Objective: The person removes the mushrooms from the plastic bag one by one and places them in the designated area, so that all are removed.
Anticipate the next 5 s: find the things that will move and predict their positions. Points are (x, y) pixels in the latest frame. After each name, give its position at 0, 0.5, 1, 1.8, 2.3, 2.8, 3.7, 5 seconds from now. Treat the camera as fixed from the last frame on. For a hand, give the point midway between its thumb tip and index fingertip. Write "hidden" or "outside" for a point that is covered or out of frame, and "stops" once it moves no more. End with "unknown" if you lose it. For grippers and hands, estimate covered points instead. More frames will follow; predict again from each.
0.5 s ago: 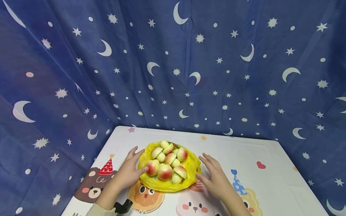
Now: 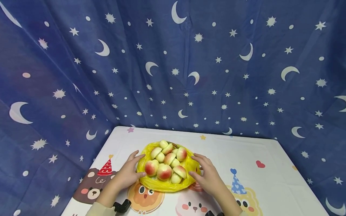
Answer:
red-capped toy mushroom: (178, 174) (178, 174) (178, 174) (178, 174) (177, 174) (176, 173) (182, 167) (198, 155)
right hand: (189, 165) (184, 165) (182, 166) (179, 167) (177, 170) (177, 170) (183, 165) (199, 153)

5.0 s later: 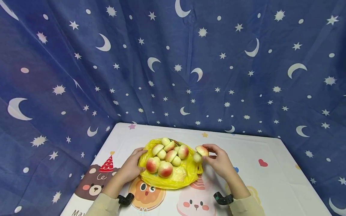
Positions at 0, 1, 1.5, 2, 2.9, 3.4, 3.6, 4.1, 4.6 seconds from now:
red-capped toy mushroom: (201, 153) (207, 149) (207, 150) (207, 150) (208, 150) stops
right hand: (202, 151) (209, 146) (208, 148) (209, 146) (212, 146) (215, 146) (215, 145) (215, 143) (209, 143)

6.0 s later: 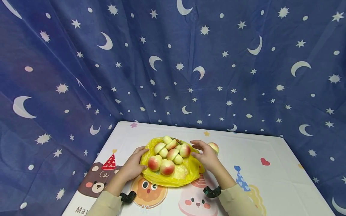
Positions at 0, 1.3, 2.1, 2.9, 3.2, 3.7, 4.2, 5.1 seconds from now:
red-capped toy mushroom: (184, 150) (183, 149) (184, 150) (187, 148) (190, 147) (196, 145) (203, 144) (217, 146)
right hand: (190, 147) (185, 147) (185, 148) (188, 146) (191, 146) (197, 144) (204, 144) (218, 145)

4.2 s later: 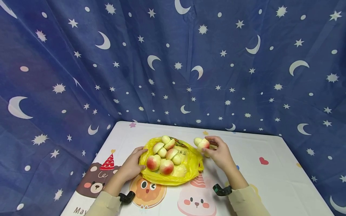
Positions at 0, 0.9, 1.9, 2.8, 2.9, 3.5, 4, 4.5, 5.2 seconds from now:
red-capped toy mushroom: (202, 144) (215, 145) (227, 151) (223, 152) stops
right hand: (203, 144) (217, 144) (228, 150) (224, 151) (224, 151) (223, 150) (224, 149) (227, 148) (223, 145)

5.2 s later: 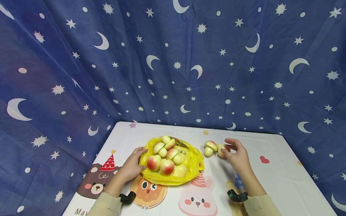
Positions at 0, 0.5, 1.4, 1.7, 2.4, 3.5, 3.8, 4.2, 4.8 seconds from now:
red-capped toy mushroom: (174, 156) (174, 156) (174, 156) (174, 156) (174, 156) (175, 154) (176, 153) (181, 151) (192, 147)
right hand: (223, 144) (211, 144) (187, 147) (182, 149) (175, 151) (176, 153) (178, 151) (183, 150) (194, 146)

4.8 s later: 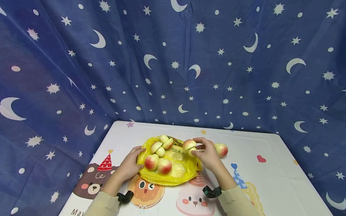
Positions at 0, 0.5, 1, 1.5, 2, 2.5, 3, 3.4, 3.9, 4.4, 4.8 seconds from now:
red-capped toy mushroom: (190, 146) (199, 144) (212, 142) (223, 141) (233, 142) (236, 145) (236, 148) (235, 150) stops
right hand: (192, 146) (202, 143) (214, 141) (226, 140) (235, 141) (238, 144) (238, 147) stops

